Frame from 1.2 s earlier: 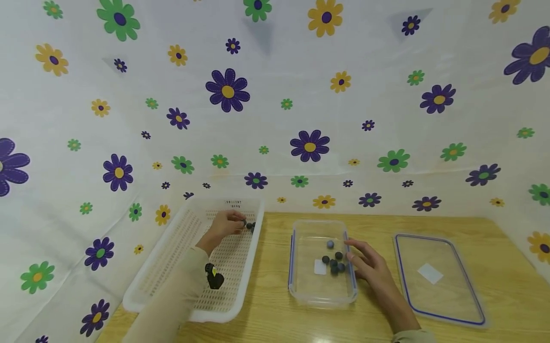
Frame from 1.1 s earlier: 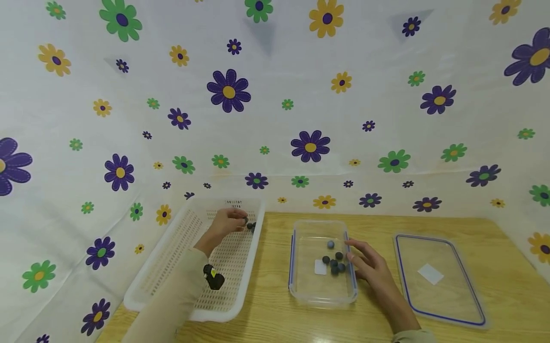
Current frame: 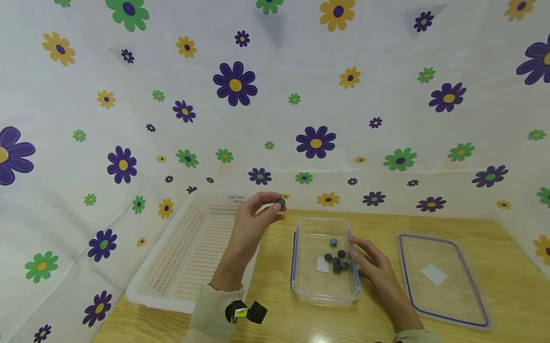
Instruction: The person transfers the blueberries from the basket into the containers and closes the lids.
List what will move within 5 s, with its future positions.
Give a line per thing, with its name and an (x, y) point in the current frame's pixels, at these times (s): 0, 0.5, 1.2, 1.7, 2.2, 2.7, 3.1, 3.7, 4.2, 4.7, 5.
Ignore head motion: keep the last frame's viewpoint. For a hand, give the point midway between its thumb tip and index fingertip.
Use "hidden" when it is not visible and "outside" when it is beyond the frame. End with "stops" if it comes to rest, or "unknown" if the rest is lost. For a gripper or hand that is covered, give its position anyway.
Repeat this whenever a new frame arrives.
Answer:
dark blueberry: (281, 203) (298, 213) (308, 231) (311, 230) (325, 246) stops
left hand: (283, 201) (301, 212) (310, 229) (313, 230) (314, 230) (317, 233) (287, 217) (251, 201) (255, 214) stops

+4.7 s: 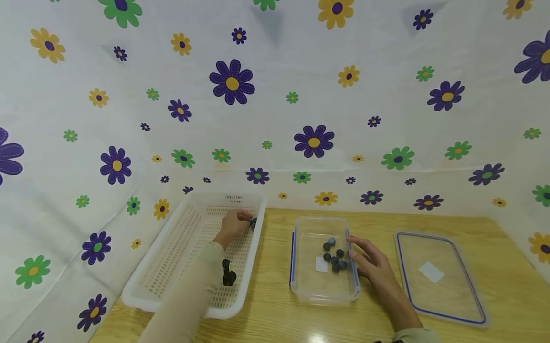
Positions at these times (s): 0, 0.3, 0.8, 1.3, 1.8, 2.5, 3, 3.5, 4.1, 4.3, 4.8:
dark blueberry: (251, 221) (249, 217) (249, 203) (262, 199) (286, 210) (311, 229) (314, 233) (319, 247) stops
left hand: (253, 220) (251, 216) (252, 201) (264, 198) (287, 208) (312, 227) (314, 231) (315, 231) (297, 220) (275, 206) (248, 200)

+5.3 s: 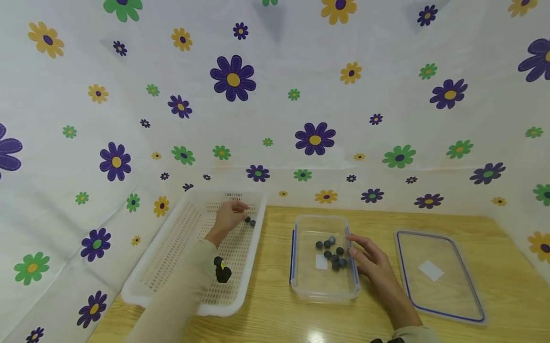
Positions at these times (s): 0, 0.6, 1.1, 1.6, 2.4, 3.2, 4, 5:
dark blueberry: (247, 219) (249, 218) (247, 211) (252, 196) (293, 218) (322, 264) stops
left hand: (249, 211) (251, 216) (250, 210) (253, 194) (293, 216) (315, 239) (303, 222) (256, 213)

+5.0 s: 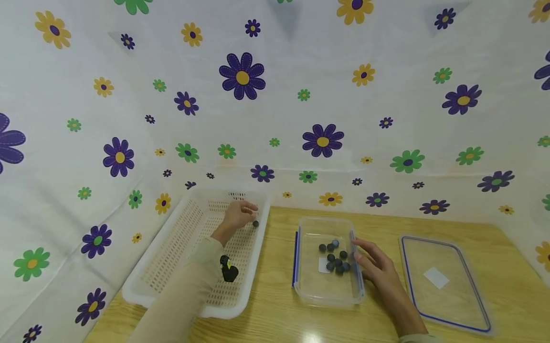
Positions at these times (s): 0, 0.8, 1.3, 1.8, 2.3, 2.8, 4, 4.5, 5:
dark blueberry: (255, 224) (256, 216) (263, 197) (284, 212) (316, 236) (319, 242) (320, 256) stops
left hand: (259, 214) (259, 215) (266, 198) (289, 211) (317, 234) (321, 240) (385, 264) (409, 284) (406, 278)
right hand: (353, 243) (353, 242) (353, 243) (353, 249) (352, 248) (353, 246) (457, 249) (477, 280) (474, 271)

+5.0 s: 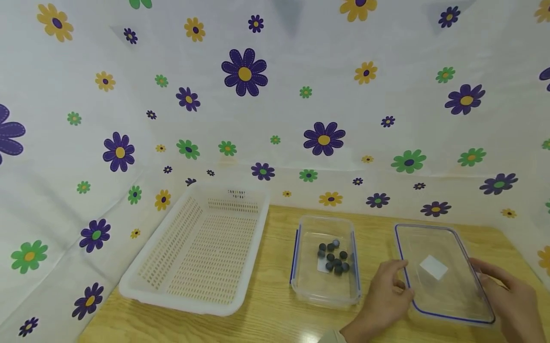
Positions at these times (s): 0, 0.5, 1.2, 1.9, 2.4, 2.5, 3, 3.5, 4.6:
clear lid with blue seal: (442, 272) (392, 244) (352, 233) (341, 237) (332, 249) (329, 250) (329, 254) (328, 252) hidden
left hand: (409, 273) (358, 242) (317, 227) (313, 226) (306, 239) (305, 241) (305, 245) (305, 241) unknown
right hand: (473, 264) (422, 232) (391, 228) (370, 232) (354, 239) (352, 240) (349, 246) (350, 245) unknown

